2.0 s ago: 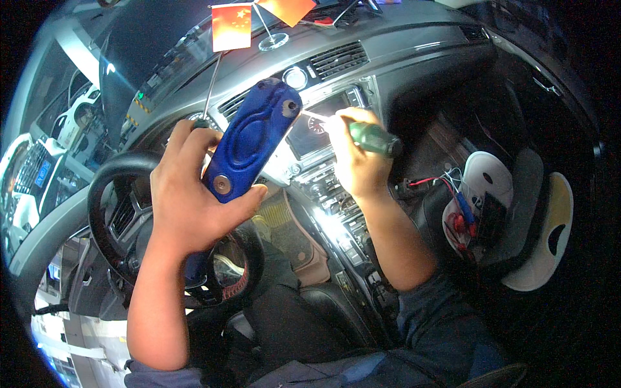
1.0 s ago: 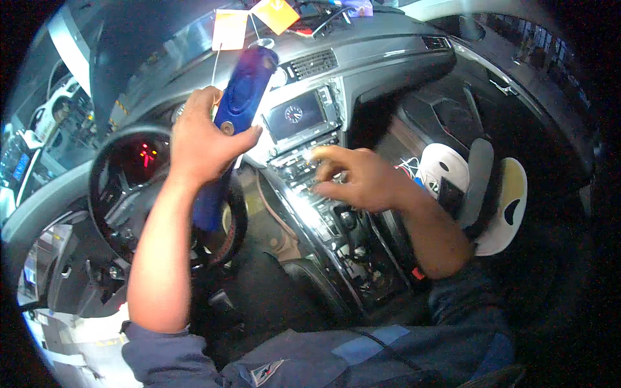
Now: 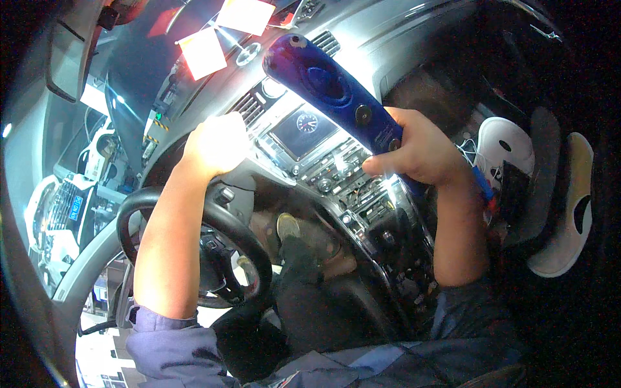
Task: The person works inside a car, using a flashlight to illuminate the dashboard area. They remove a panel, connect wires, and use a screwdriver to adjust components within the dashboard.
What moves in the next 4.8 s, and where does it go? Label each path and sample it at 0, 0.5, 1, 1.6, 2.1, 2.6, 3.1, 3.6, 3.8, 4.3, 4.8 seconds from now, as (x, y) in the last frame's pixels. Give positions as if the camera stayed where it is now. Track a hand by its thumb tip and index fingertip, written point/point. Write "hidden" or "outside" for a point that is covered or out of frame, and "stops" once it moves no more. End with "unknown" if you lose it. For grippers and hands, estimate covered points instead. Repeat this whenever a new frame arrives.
blue handheld work light: (351, 107) (342, 112) (342, 113) (341, 115) (341, 116) (339, 118) (338, 120) (338, 121) (337, 122) stops
left hand: (243, 135)/(235, 134) (247, 137)/(239, 134) (249, 138)/(242, 133) (252, 131)/(243, 132) (251, 131)/(243, 131) (252, 134)/(245, 131) (258, 140)/(249, 131) (263, 139)/(259, 128) (265, 137)/(266, 123) (266, 138)/(265, 124) (265, 144)/(256, 138)
right hand: (366, 167)/(373, 149) (364, 175)/(363, 150) stops

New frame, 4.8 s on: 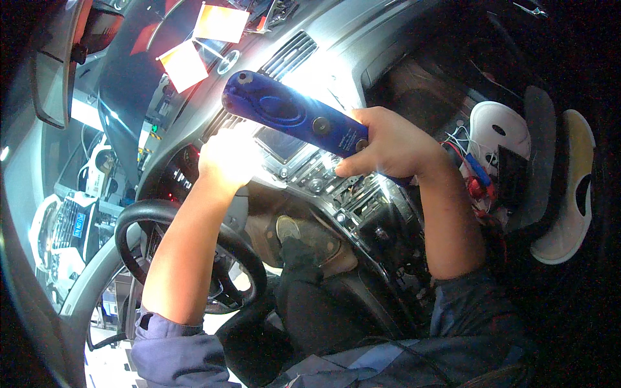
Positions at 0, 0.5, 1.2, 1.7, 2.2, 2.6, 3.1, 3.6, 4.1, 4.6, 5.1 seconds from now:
left hand: (251, 150)/(242, 144) (252, 148)/(241, 142) (249, 151)/(242, 142) (248, 146)/(245, 140) (247, 146)/(243, 142) (251, 151)/(241, 144) (251, 151)/(242, 146) (254, 153)/(246, 148) stops

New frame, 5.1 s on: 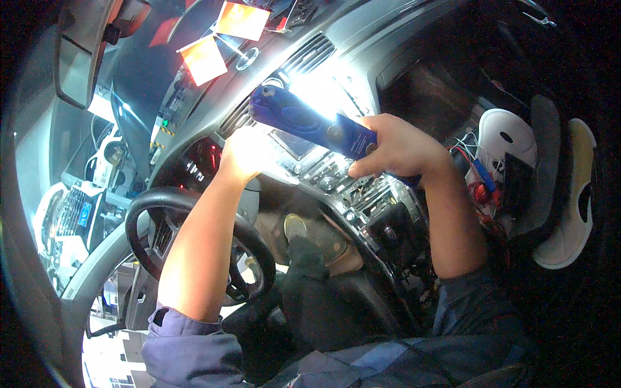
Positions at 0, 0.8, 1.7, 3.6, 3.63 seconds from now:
blue handheld work light: (329, 131) (333, 126) (330, 129) (274, 285) (264, 285)
left hand: (266, 147)/(264, 146) (264, 148)/(261, 149) (272, 137)/(269, 136) (298, 324)/(284, 313) (291, 320)/(276, 308)
right hand: (353, 172)/(355, 152) (355, 171)/(356, 151) (353, 172)/(358, 156) (459, 168)/(466, 173) (464, 176)/(470, 178)

